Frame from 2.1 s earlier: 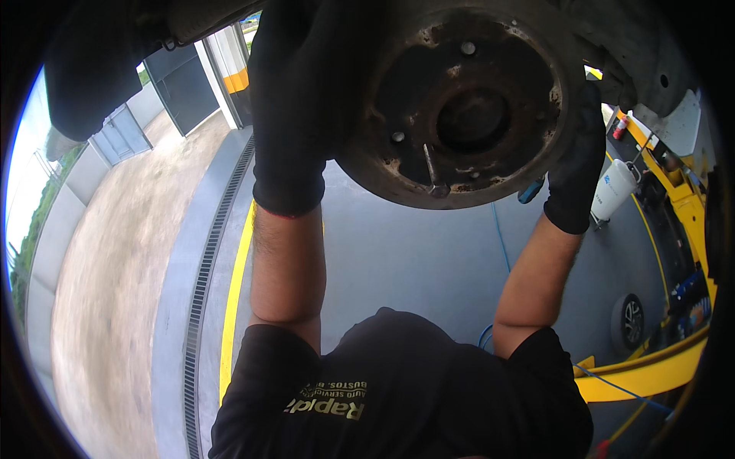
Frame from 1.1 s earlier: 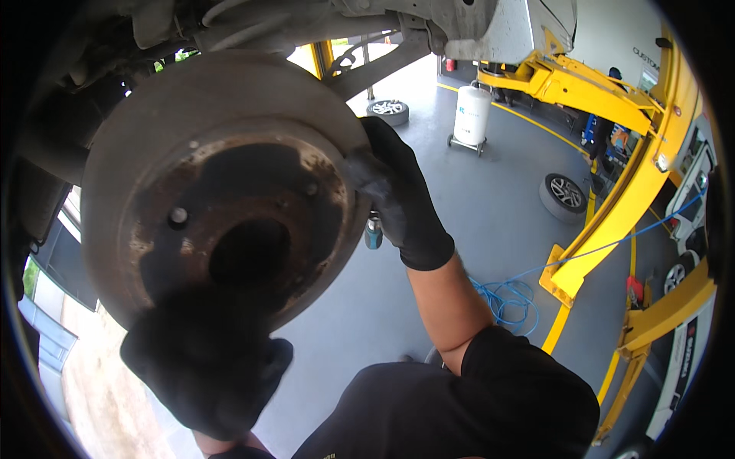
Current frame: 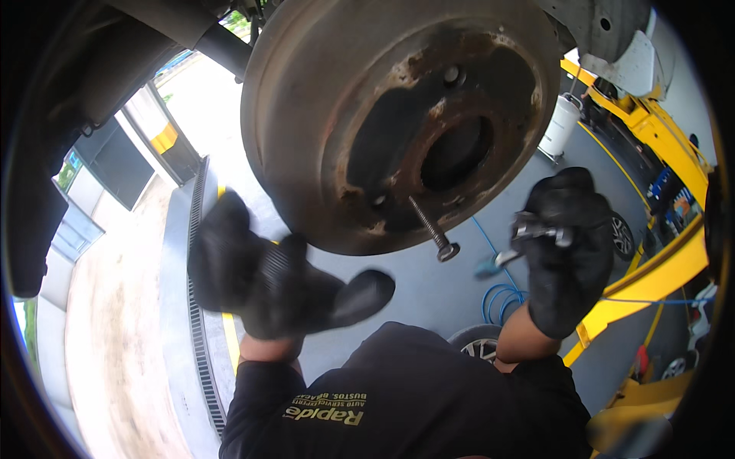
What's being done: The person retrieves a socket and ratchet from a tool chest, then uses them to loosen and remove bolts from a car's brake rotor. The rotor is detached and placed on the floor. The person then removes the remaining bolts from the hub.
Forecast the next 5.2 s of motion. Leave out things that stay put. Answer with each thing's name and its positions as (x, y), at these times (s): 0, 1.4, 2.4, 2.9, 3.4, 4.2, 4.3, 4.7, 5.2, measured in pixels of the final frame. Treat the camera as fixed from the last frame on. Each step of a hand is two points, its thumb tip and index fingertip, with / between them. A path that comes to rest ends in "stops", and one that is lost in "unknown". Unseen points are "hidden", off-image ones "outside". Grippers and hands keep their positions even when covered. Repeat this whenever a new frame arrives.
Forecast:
rusty brake drum: (408, 124) (375, 181) (348, 184) (358, 186) (367, 177) (369, 182) (367, 179) (371, 168) (384, 161)
ratchet wrench with socket: (519, 247) (373, 345) (451, 328) (432, 308) (380, 350) (377, 353) (373, 353) (395, 365) (413, 368)
long hex-head bolt: (434, 229) (406, 237) (430, 226) (402, 248) (408, 231) (401, 260) (409, 253) (400, 250) (410, 246)
left hand: (365, 269)/(276, 208) (298, 135)/outside (276, 169)/outside (285, 151)/outside (294, 134)/outside (300, 153)/(241, 9) (298, 153)/(237, 13) (311, 154)/outside (329, 133)/outside
right hand: (525, 233)/(547, 189) (411, 291)/(435, 250) (436, 284)/(467, 252) (432, 299)/(431, 276) (422, 288)/(454, 232) (420, 312)/(441, 276) (424, 310)/(449, 269) (422, 317)/(428, 280) (431, 268)/(445, 249)

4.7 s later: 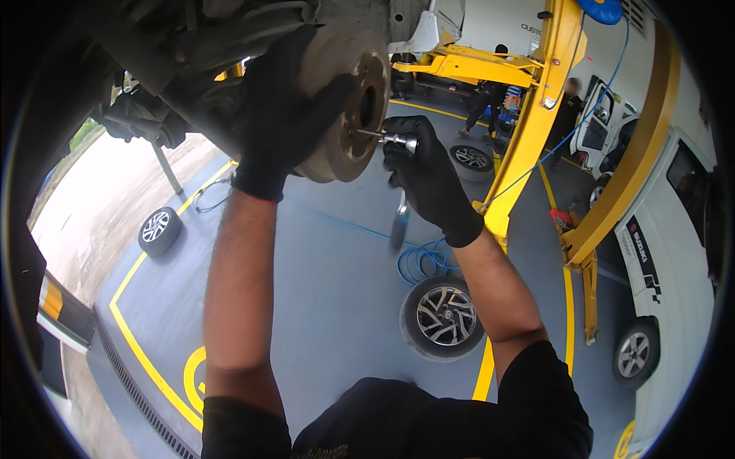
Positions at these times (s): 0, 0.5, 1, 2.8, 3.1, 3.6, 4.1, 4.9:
rusty brake drum: (343, 106) (346, 103) (340, 103) (491, 303) (451, 356) (412, 377) (424, 374) (421, 365)
ratchet wrench with socket: (404, 195) (412, 192) (411, 192) (484, 351) (478, 451) hidden hidden outside
left hand: (347, 85)/(312, 32) (349, 78)/(320, 31) (343, 77)/(317, 36) (497, 309)/(489, 283) (462, 357)/(467, 344) (420, 380)/(422, 377) (426, 372)/(435, 364) (374, 383)/(369, 375)
right hand: (396, 154)/(389, 133) (389, 123)/(385, 126) (375, 132)/(382, 131) (465, 333)/(461, 327) (476, 450)/(482, 446) outside outside outside

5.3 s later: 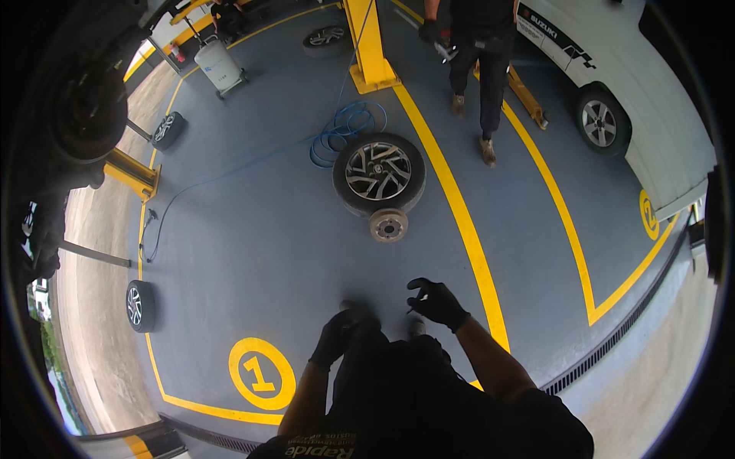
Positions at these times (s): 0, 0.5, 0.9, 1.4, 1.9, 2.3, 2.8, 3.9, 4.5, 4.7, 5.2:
ratchet wrench with socket: (416, 305) (258, 437) (198, 414) (164, 395) (147, 384) (116, 352) (90, 318) (51, 266) (50, 261) stops
long hex-head bolt: (409, 311) (268, 439) outside outside (145, 434) (111, 392) (88, 333) (51, 262) stops
left hand: (355, 324)/(351, 313) (273, 444)/(275, 443) outside outside (146, 436)/(146, 435) (112, 395)/(112, 394) (88, 335)/(89, 334) (46, 235)/(44, 234) (39, 242)/(36, 241) stops
right hand: (411, 304)/(411, 288) (259, 442)/(254, 432) (299, 409)/(302, 404) (231, 407)/(234, 397) (147, 388)/(149, 382) (160, 387)/(163, 380) (90, 321)/(91, 319) (52, 263)/(50, 264) (49, 258)/(48, 259) stops

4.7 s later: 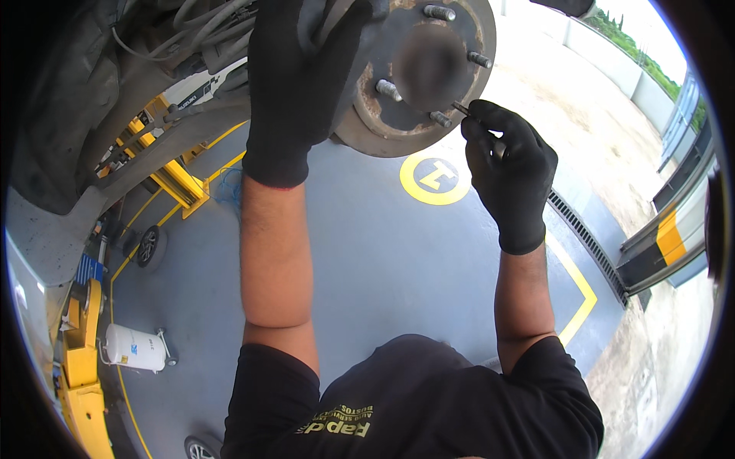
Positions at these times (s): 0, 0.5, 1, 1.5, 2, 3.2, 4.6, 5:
ratchet wrench with socket: (498, 149) (501, 148) (497, 143) (521, 174) (541, 205) (456, 192) (478, 191) (490, 166)
left hand: (365, 4)/outside (353, 10)/outside (362, 12)/outside (399, 116)/(361, 67) (377, 97)/(298, 51) outside (495, 127)/(494, 113) (492, 131)/(509, 114)
right hand: (468, 125)/(475, 112) (468, 125)/(475, 112) (466, 122)/(476, 110) (464, 110)/(477, 115) (468, 113)/(482, 130) (473, 142)/(473, 106) (481, 163)/(496, 165) (512, 146)/(522, 119)

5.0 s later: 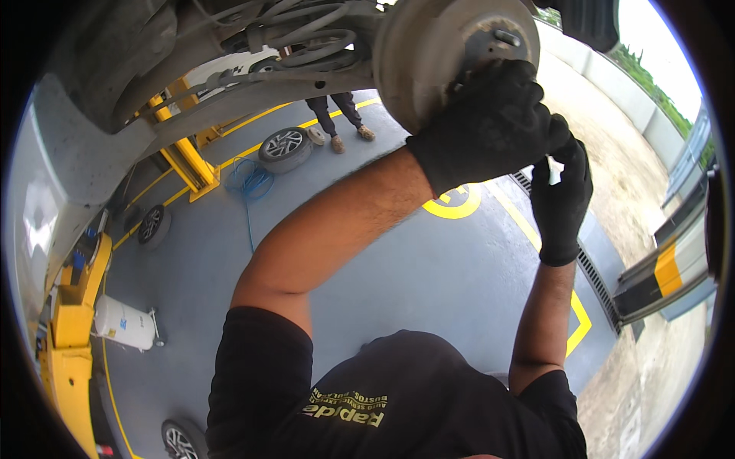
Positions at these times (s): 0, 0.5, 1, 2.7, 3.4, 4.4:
ratchet wrench with socket: (524, 165) (537, 140) (515, 169) (537, 147) (547, 144) (502, 163)
left hand: (531, 134)/(545, 122) (522, 35)/(517, 3) (487, 3)/outside unknown
right hand: (542, 151)/(553, 128) (519, 134)/(527, 128) (510, 144)/(511, 131) (516, 139)/(514, 126) (543, 111)/(554, 116) (483, 161)/(483, 182)

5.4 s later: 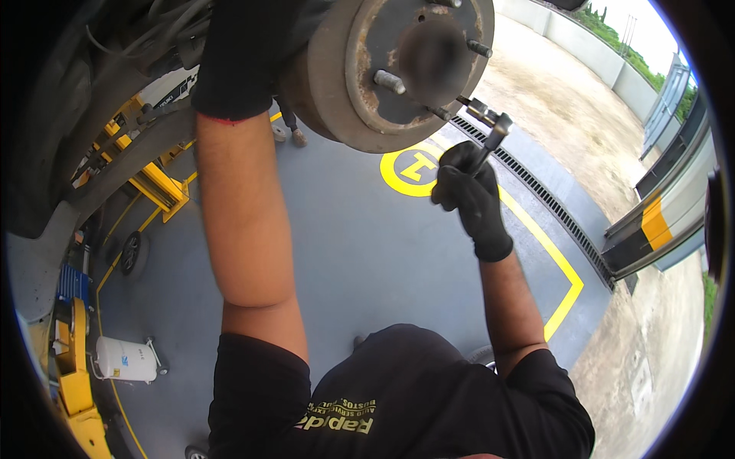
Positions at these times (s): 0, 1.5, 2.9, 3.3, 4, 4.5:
ratchet wrench with socket: (482, 155) (518, 134) (520, 142) (471, 160) (504, 142) (487, 155)
long hex-head bolt: (464, 101) (475, 96) (475, 110) (447, 99) (473, 98) (469, 100)
right hand: (447, 160)/(449, 167) (491, 133)/(495, 130) (491, 149)/(490, 141) (440, 166)/(438, 173) (471, 146)/(473, 145) (456, 160)/(451, 167)

